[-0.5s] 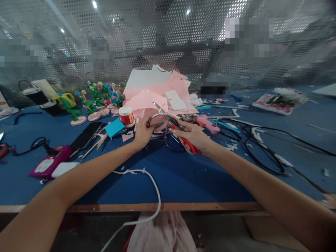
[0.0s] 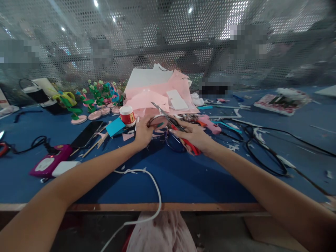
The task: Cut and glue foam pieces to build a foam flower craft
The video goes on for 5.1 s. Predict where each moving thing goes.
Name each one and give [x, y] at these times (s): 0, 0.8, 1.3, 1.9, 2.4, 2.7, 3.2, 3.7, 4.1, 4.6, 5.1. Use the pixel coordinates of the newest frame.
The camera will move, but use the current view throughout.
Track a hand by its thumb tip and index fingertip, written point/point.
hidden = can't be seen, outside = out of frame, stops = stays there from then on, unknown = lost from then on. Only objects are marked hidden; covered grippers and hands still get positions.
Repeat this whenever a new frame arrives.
left hand: [155, 126]/[158, 119] [155, 125]/[158, 114] [154, 126]/[157, 116] [156, 120]/[154, 111] [154, 123]/[153, 116] [155, 124]/[155, 116] [155, 124]/[155, 116] [156, 125]/[157, 116] [156, 126]/[158, 119] [155, 125]/[156, 117] [155, 124]/[155, 121]

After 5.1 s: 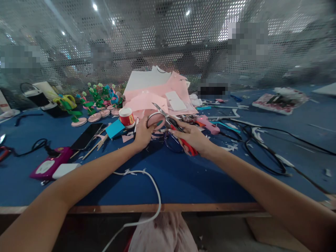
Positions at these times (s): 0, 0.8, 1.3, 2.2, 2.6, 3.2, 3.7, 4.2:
scissors with red and black handles: [175, 126] [175, 126] [175, 126] [174, 127] [182, 125] [175, 126] stops

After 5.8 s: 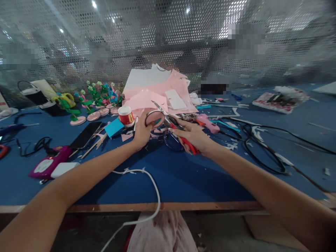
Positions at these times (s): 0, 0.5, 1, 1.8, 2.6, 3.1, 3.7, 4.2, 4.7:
left hand: [154, 124]/[154, 112] [153, 126]/[157, 115] [154, 125]/[156, 116] [153, 122]/[151, 114] [153, 124]/[155, 116] [154, 127]/[158, 120] [156, 124]/[157, 117] [155, 120]/[153, 114] [152, 123]/[156, 114]

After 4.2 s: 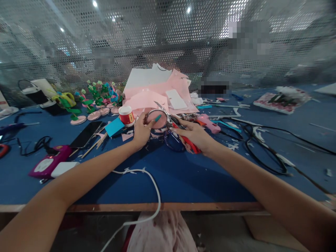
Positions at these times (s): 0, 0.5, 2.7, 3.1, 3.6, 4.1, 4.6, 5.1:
left hand: [155, 120]/[153, 114] [152, 123]/[156, 114] [155, 125]/[158, 117] [155, 124]/[158, 117] [151, 125]/[158, 114] [155, 124]/[158, 120] [154, 124]/[157, 121] [154, 125]/[158, 123]

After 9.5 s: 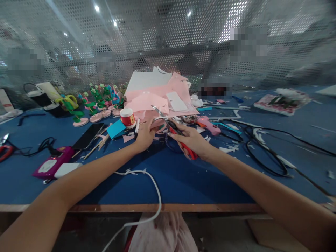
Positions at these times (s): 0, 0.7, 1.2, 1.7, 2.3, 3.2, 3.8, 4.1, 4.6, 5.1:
scissors with red and black handles: [174, 129] [174, 129] [176, 128] [174, 129] [175, 129] [182, 125] [184, 123] [176, 124] [174, 127] [174, 127]
right hand: [169, 134]/[168, 120] [169, 135]/[168, 119] [170, 133]/[169, 119] [169, 136]/[167, 121] [170, 135]/[168, 120] [175, 127]/[175, 115] [174, 125]/[175, 124] [171, 132]/[173, 112] [170, 135]/[168, 117] [169, 136]/[167, 118]

